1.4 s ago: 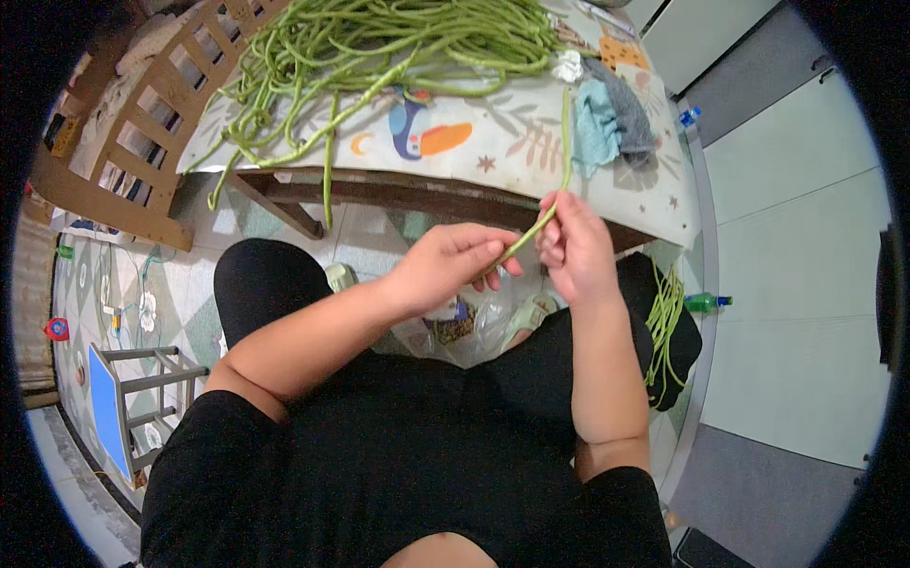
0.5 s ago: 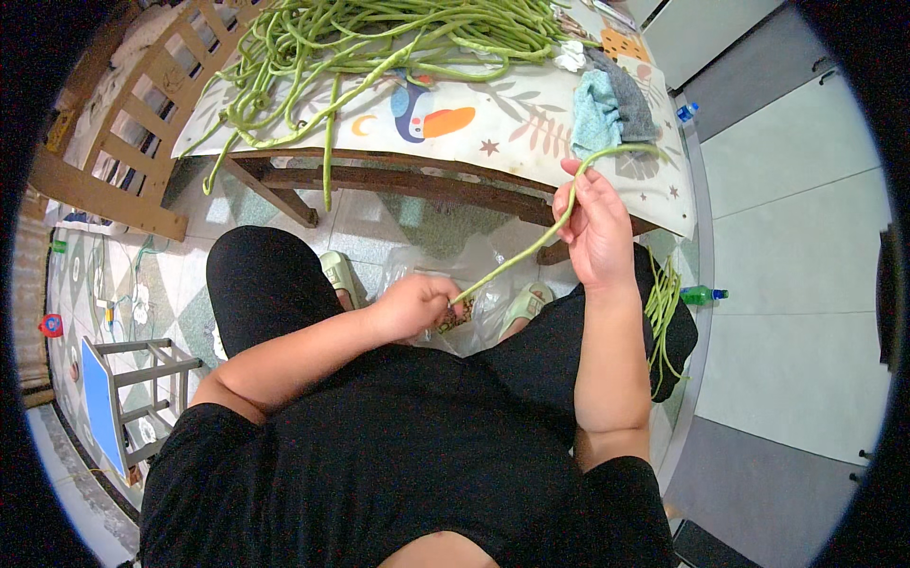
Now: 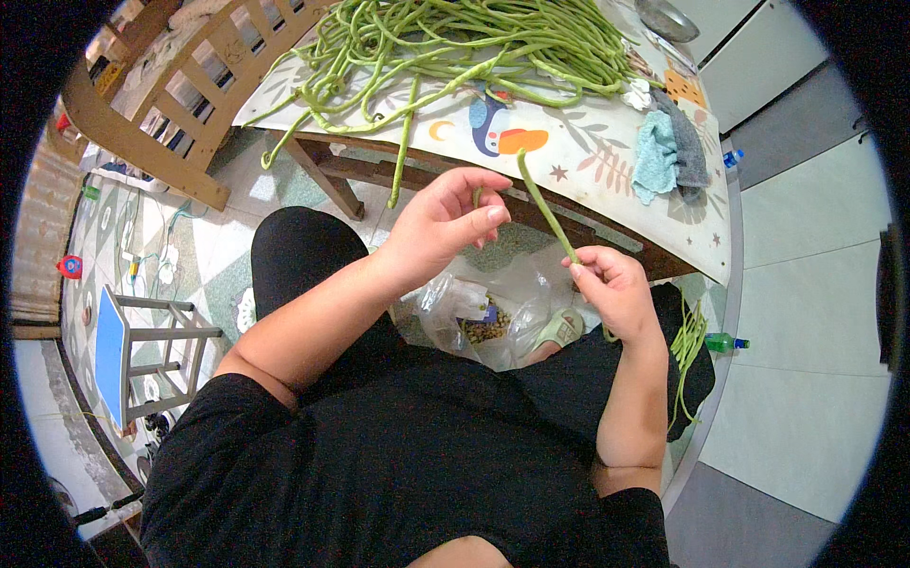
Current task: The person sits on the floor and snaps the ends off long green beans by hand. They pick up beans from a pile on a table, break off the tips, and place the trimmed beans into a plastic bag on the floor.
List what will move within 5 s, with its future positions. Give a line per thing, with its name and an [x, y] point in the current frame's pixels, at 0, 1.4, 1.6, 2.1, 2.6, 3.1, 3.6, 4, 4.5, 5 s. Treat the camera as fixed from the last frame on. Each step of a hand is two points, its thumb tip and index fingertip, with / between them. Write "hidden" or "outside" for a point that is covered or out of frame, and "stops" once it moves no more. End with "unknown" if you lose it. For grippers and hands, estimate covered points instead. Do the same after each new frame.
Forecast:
long green bean: [574, 261] [735, 360] [714, 361] [682, 367] hidden hidden hidden hidden hidden hidden
long green bean: hidden hidden hidden hidden [508, 71] [618, 238] [641, 277] [632, 270] [574, 280] [741, 375]
left hand: [496, 207]/[505, 188] [494, 303]/[494, 302] [505, 314]/[510, 310] [500, 111]/[506, 96] [498, 87]/[499, 79] [518, 306]/[536, 289] [474, 322]/[491, 324] [474, 266]/[489, 265] [486, 216]/[496, 212] [486, 320]/[494, 314]
right hand: [573, 271]/[567, 264] [735, 358]/[732, 356] [709, 365]/[711, 365] [675, 369]/[680, 371] [672, 295]/[673, 277] [634, 210]/[613, 197] [675, 230]/[651, 211] [631, 257]/[607, 239] [576, 289]/[568, 268] [748, 348]/[753, 341]

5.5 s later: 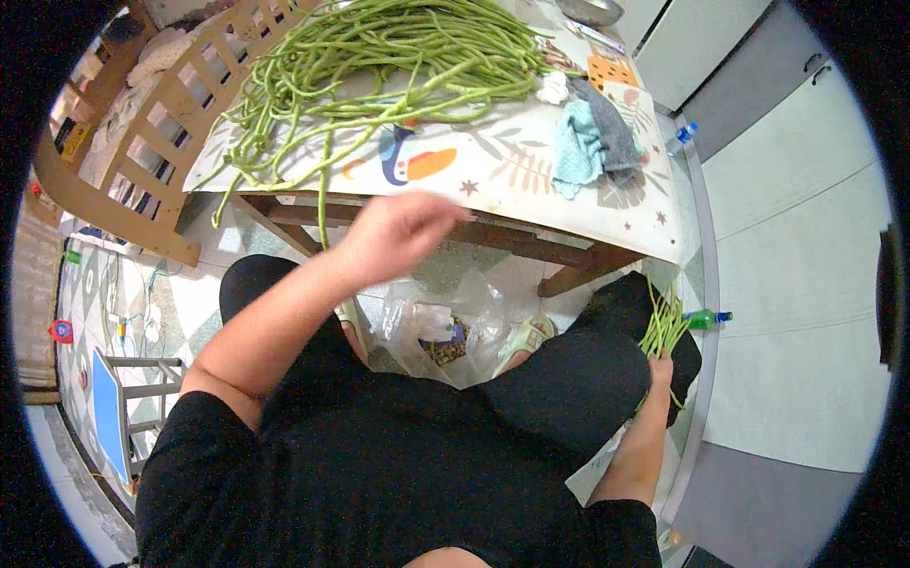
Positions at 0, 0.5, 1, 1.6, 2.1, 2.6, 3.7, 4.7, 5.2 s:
long green bean: hidden [393, 98] [464, 310] [497, 292] [481, 295] [552, 294] [579, 288] [743, 368] [652, 348]
left hand: [449, 223]/[463, 214] [394, 106]/[391, 99] [447, 323]/[451, 309] [440, 251]/[419, 266] [368, 193]/[374, 239] [436, 322]/[430, 313] [456, 319]/[483, 308] [447, 346]/[452, 339] [459, 346]/[463, 338]
right hand: [654, 354]/[665, 350] [664, 283]/[660, 265] [557, 222]/[531, 217] [481, 282]/[477, 272] [461, 291]/[454, 291] [607, 239]/[572, 228] [653, 236]/[627, 219] [762, 332]/[768, 321] [648, 353]/[658, 341]

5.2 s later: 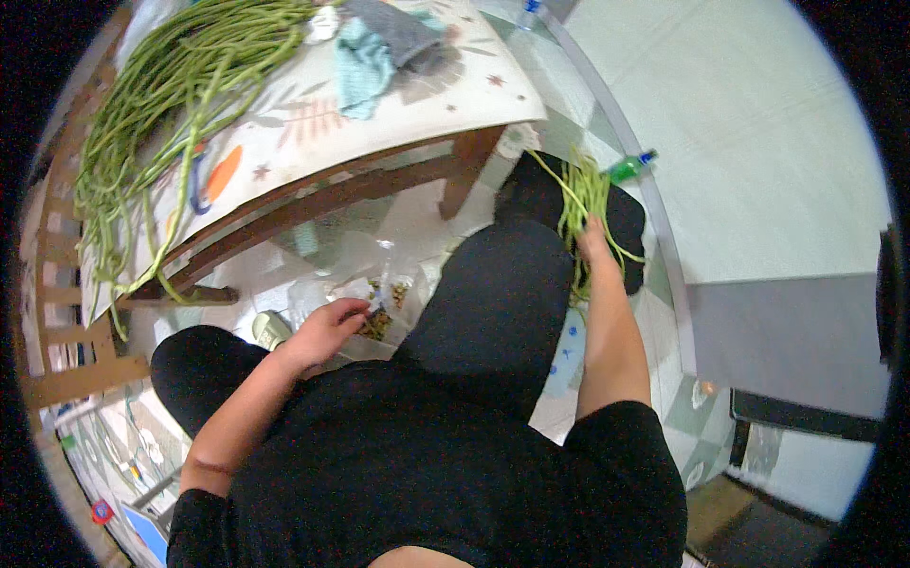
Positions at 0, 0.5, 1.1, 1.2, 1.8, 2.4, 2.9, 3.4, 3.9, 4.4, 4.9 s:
thick pale long bean with a curled end: [182, 206] [182, 206] [180, 214] [202, 227] [299, 280] [265, 282] [289, 274] [315, 274] [329, 311] [337, 335] [333, 326]
left hand: [365, 318]/[369, 307] [242, 132]/[242, 123] [214, 165]/[205, 144] [238, 205]/[228, 178] [227, 232]/[228, 206] [165, 245]/[173, 222] [146, 272]/[149, 261] [184, 253]/[180, 256] [195, 297]/[197, 299] [269, 318]/[250, 319] [282, 295]/[263, 277]
right hand: [586, 231]/[592, 215] [552, 143]/[544, 126] [300, 148]/[279, 155] [304, 136]/[286, 133] [318, 165]/[305, 151] [308, 224]/[292, 202] [366, 129]/[332, 131] [347, 142]/[317, 147] [306, 204]/[337, 230] [281, 250]/[283, 270] [279, 291]/[288, 305]

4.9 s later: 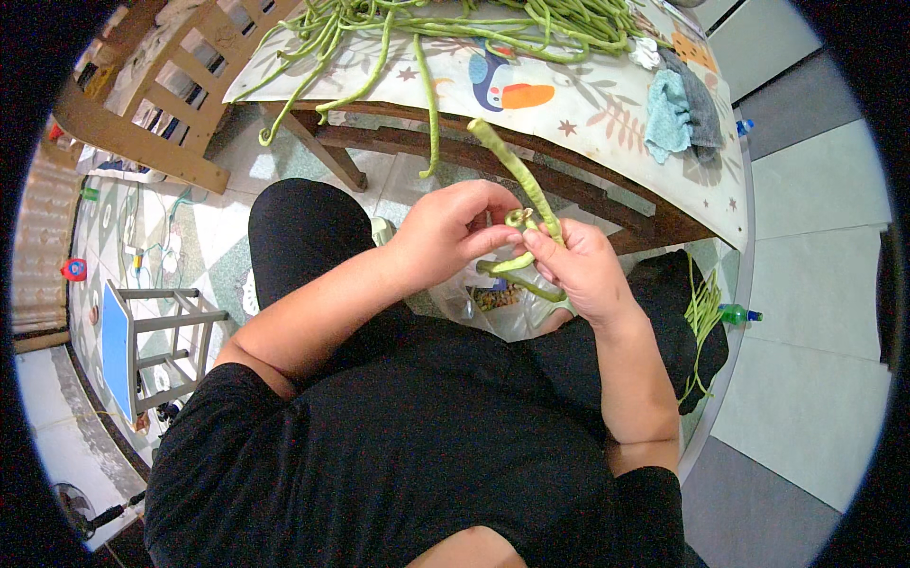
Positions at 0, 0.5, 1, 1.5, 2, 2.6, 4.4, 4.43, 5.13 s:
thick pale long bean with a curled end: [543, 294] [536, 304] [546, 300] [600, 292] [765, 415] [701, 341] hidden hidden hidden
long green bean: hidden hidden hidden hidden hidden hidden [447, 7] [461, 11] [526, 102]
left hand: [514, 236]/[505, 208] [493, 185]/[506, 202] [493, 192]/[504, 215] [494, 268]/[489, 266] [497, 273]/[497, 270] [502, 283]/[502, 280] [487, 126]/[504, 133] [502, 147]/[517, 154] [515, 267]/[526, 278]
right hand: [529, 234]/[518, 249] [531, 234]/[523, 257] [568, 218]/[557, 243] [644, 213]/[625, 234] [818, 388]/[812, 378] [710, 324]/[724, 319] [588, 185]/[564, 185] [587, 184]/[563, 185] [531, 213]/[514, 195]

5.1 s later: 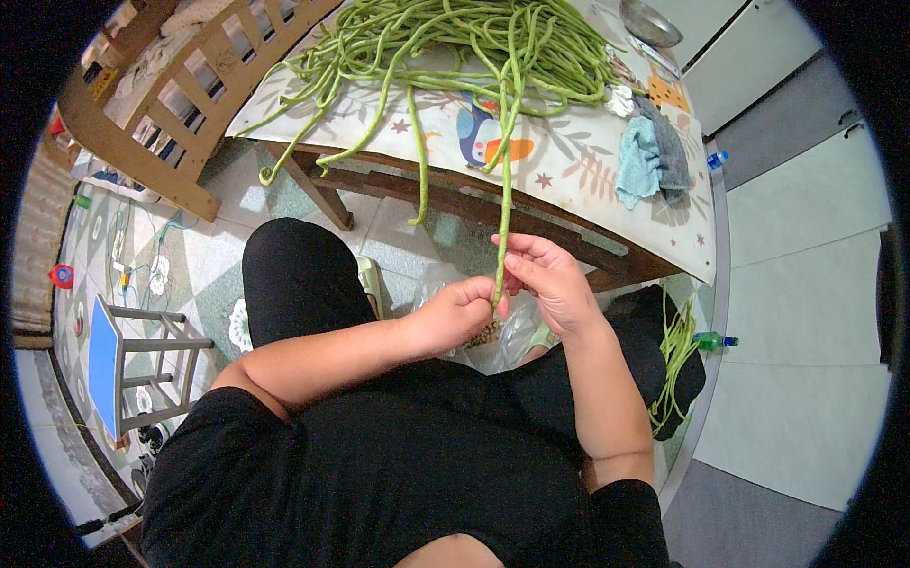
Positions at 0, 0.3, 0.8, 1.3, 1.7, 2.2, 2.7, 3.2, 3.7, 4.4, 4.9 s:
long green bean: [508, 156] [493, 152] [514, 177] [519, 166] [534, 185] [545, 184] [534, 241] [560, 257] [597, 259] [598, 266] [607, 266]
long green bean: hidden hidden hidden [507, 181] [507, 181] [507, 181] [507, 181] [507, 181] [506, 178] [502, 156] [519, 193]
left hand: [495, 308]/[505, 318] [487, 320]/[494, 327] [487, 243]/[497, 248] [505, 250]/[517, 236] [509, 300]/[507, 292] [528, 155]/[544, 163] [531, 279]/[544, 272] [507, 225]/[510, 200] [524, 180]/[518, 153] [517, 130]/[511, 137] [542, 164]/[555, 163]
right hand: [510, 260]/[495, 243] [494, 268]/[490, 268] [501, 321]/[509, 317] [510, 296]/[496, 286] [538, 250]/[521, 225] [514, 286]/[514, 265] [570, 230]/[536, 217] [541, 247]/[541, 236] [574, 253]/[571, 236] [591, 265]/[574, 255] [625, 232]/[598, 230]

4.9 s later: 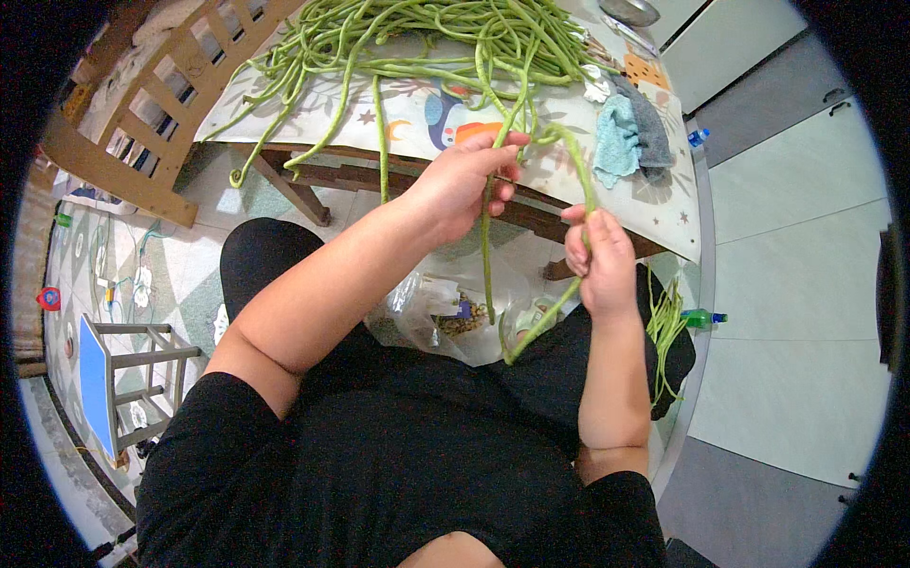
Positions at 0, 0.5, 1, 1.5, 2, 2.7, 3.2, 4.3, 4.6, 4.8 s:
long green bean: [589, 248] [651, 249] [742, 364] [784, 397] [715, 375] hidden hidden hidden hidden hidden
long green bean: [491, 177] [525, 174] [573, 177] [601, 217] [604, 247] [594, 288] [531, 314] [488, 284] [401, 203] [373, 204]
left hand: [516, 146]/[530, 145] [553, 154]/[558, 152] [533, 145]/[547, 144] [553, 189]/[562, 191] [557, 222]/[568, 225] [561, 291]/[570, 290] [509, 320]/[516, 320] [477, 275]/[492, 293] [354, 152]/[383, 154] [258, 114]/[272, 108]
right hand: [605, 213]/[577, 212] [685, 227]/[656, 211] [819, 368]/[825, 340] [829, 442]/[838, 447] [738, 340]/[750, 332] [684, 294]/[682, 281] [611, 280]/[621, 295] [620, 277]/[591, 284] [472, 329]/[455, 313] [488, 313]/[470, 307]

